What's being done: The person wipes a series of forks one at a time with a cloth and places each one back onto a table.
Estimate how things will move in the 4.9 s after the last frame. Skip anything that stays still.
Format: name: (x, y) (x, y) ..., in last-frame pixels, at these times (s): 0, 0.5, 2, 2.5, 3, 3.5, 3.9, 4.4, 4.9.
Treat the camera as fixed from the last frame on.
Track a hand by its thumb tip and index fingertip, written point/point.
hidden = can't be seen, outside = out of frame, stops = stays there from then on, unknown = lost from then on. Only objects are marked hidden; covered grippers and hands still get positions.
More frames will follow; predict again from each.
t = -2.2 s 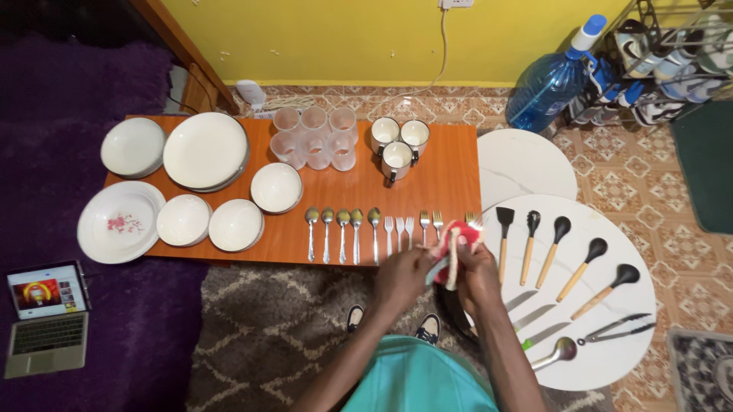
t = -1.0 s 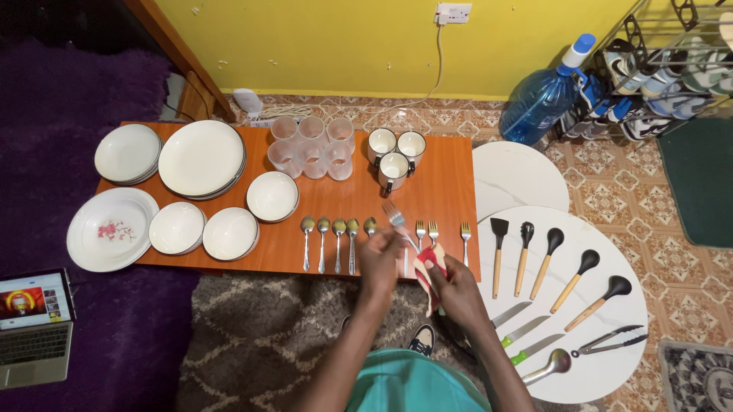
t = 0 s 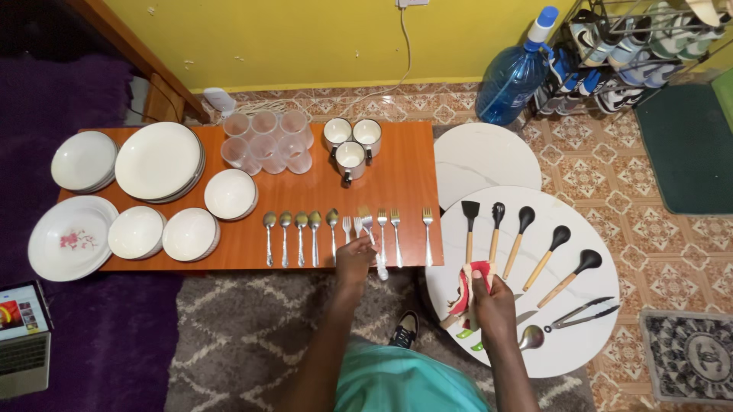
red and cream striped cloth: (467, 291) (480, 291) (477, 273) (478, 268) (475, 266) (475, 265) (476, 266) (473, 253) (491, 278)
metal fork: (372, 240) (405, 239) (414, 226) stops
left hand: (375, 250)/(375, 240) (406, 244)/(403, 241) (411, 232)/(407, 231) (406, 265)/(402, 267) (402, 267)/(399, 268) (402, 265)/(399, 266) (401, 265)/(400, 268) (424, 247)/(421, 250) (435, 234)/(431, 234)
right hand: (475, 271)/(467, 282) (488, 270)/(475, 277) (483, 257)/(471, 265) (483, 249)/(471, 259) (482, 250)/(470, 257) (483, 249)/(470, 255) (483, 250)/(471, 256) (495, 245)/(480, 238) (518, 280)/(508, 269)

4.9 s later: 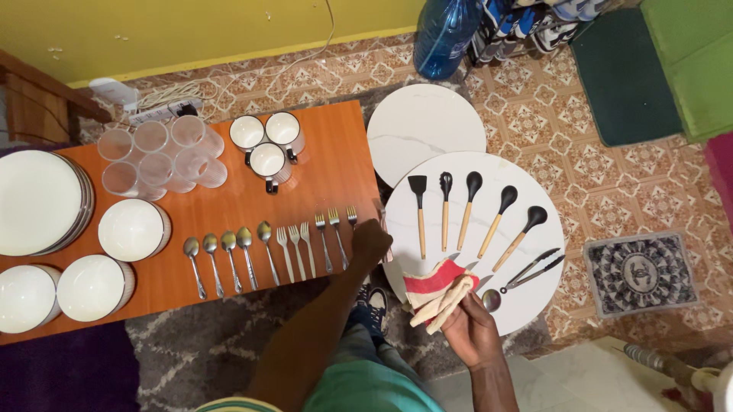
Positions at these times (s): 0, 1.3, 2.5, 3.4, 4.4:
red and cream striped cloth: (440, 291) (401, 266) (334, 260) (325, 264) (281, 306)
metal fork: (385, 233) hidden (239, 362) (230, 354) (164, 328)
left hand: (382, 233)/(378, 232) (375, 313)/(382, 301) (294, 325)/(305, 324) (285, 317)/(300, 323) (244, 261)/(261, 256)
right hand: (468, 290)/(456, 277) (413, 251)/(401, 243) (351, 240)/(334, 238) (340, 245)/(326, 240) (276, 293)/(267, 296)

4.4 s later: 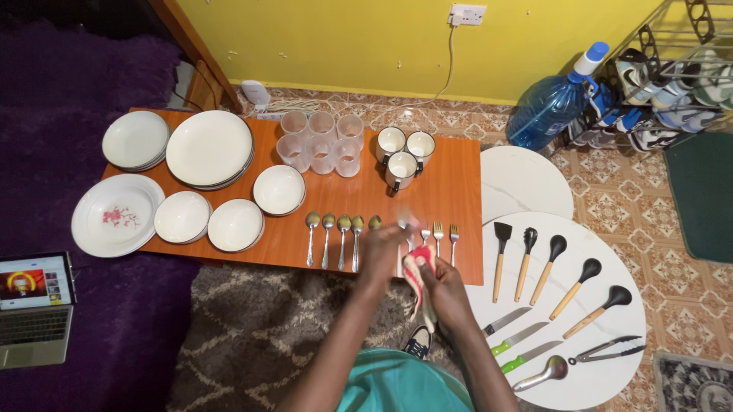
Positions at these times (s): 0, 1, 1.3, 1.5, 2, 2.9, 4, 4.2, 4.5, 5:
red and cream striped cloth: (420, 276) (420, 271) (428, 277) (432, 279) (444, 253) (470, 293) hidden hidden hidden hidden
metal fork: (410, 233) (406, 234) (399, 226) (390, 223) (413, 242) (447, 269) (485, 248) stops
left hand: (412, 225)/(419, 228) (406, 222)/(419, 227) (401, 224)/(408, 222) (391, 224)/(400, 217) (424, 268)/(432, 263) (446, 268)/(443, 273) (430, 300)/(429, 298) (421, 306)/(421, 306) (416, 309)/(416, 307) (412, 304)/(409, 300)
right hand: (421, 263)/(408, 265) (418, 255)/(408, 259) (426, 263)/(417, 269) (433, 262)/(422, 267) (455, 245)/(442, 237) (464, 285)/(465, 285) (475, 258)/(480, 267) (472, 260)/(477, 263) (471, 256)/(476, 260) (477, 262)/(481, 255)

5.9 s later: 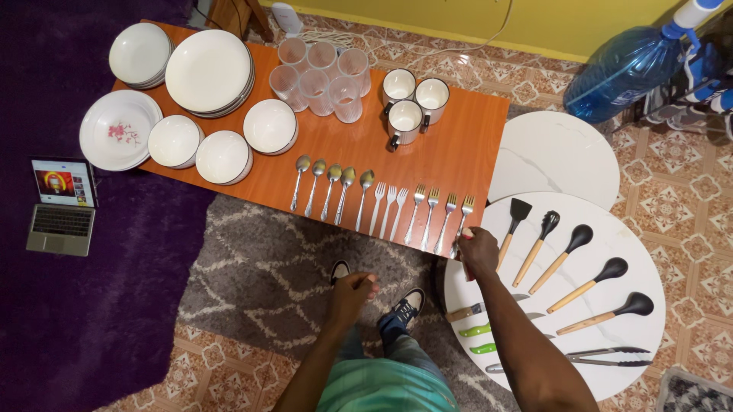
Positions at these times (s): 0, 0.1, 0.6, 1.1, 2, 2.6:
red and cream striped cloth: hidden hidden (431, 296) (448, 313) (467, 275) (467, 275)
left hand: (372, 279)/(375, 275) (373, 279)/(375, 276) (417, 285)/(418, 282) (458, 304)/(456, 293) (424, 283)/(423, 286) (422, 253)/(425, 239)
right hand: (459, 237)/(466, 231) (460, 237)/(467, 232) (455, 284)/(444, 271) (456, 306)/(457, 286) (497, 302)/(500, 297) (447, 263)/(425, 243)

